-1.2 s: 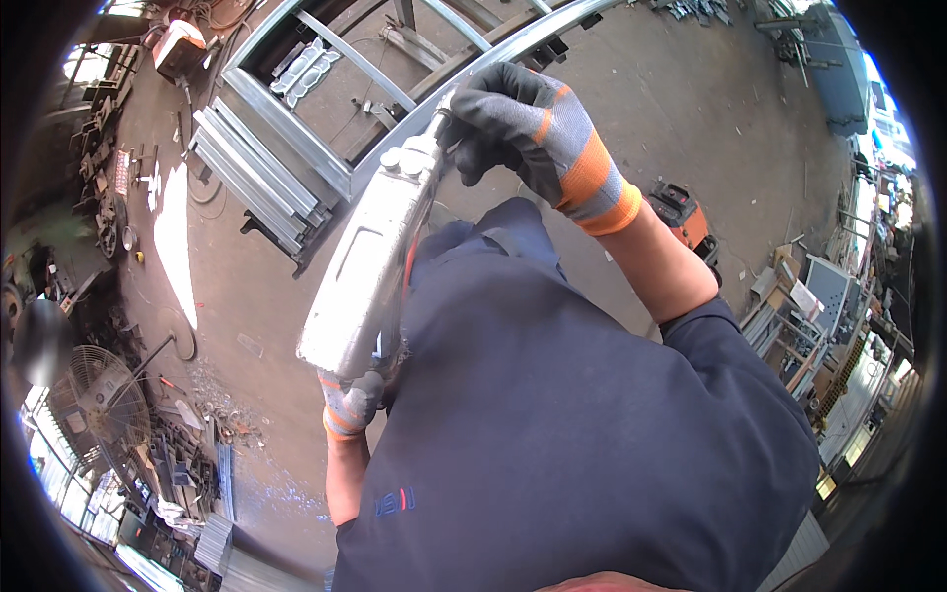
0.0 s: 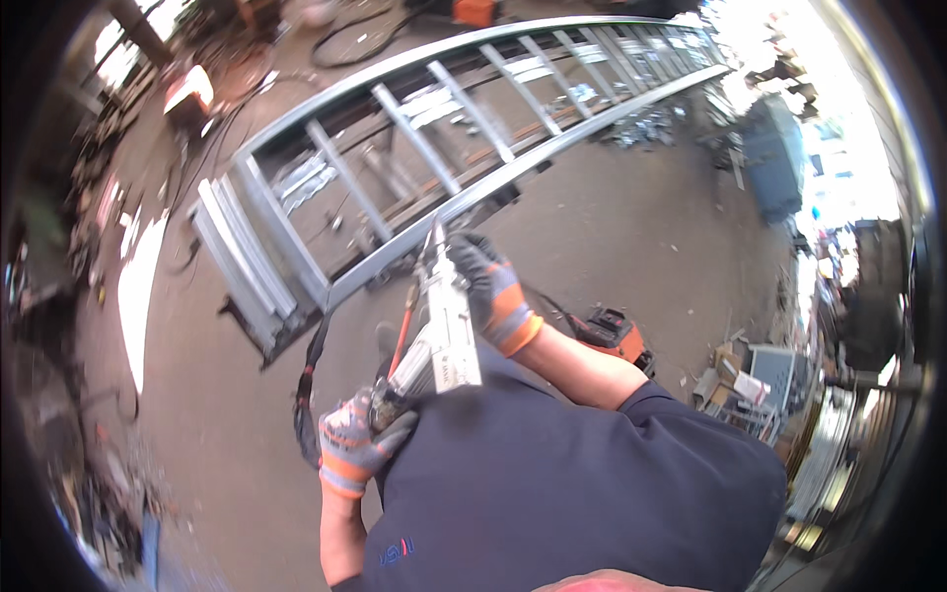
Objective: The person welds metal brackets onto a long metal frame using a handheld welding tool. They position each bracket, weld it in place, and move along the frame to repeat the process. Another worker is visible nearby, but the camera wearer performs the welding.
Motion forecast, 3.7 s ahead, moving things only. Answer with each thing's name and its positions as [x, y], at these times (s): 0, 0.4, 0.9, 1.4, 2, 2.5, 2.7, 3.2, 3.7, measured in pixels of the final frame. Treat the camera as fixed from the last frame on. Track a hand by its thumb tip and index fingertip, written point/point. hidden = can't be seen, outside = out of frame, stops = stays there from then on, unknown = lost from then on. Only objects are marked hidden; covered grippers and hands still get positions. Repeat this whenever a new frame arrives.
silver handheld welding gun with cable: [444, 329] [439, 352] [360, 400] [271, 476] [279, 492] [257, 437] [203, 375] [234, 384] [250, 349]
left hand: [410, 418]/[382, 401] [420, 436]/[399, 413] [385, 472]/[370, 472] [294, 506]/[268, 495] [295, 503]/[270, 489] [278, 477]/[264, 467] [227, 421]/[242, 417] [260, 410]/[280, 406] [269, 373]/[289, 377]
right hand: [453, 256]/[444, 245] [442, 265]/[421, 252] [335, 311]/[312, 299] [236, 429]/[213, 413] [245, 461]/[223, 435] [253, 404]/[243, 375] [267, 448]/[264, 413] [329, 467]/[327, 446] [314, 441]/[321, 418]

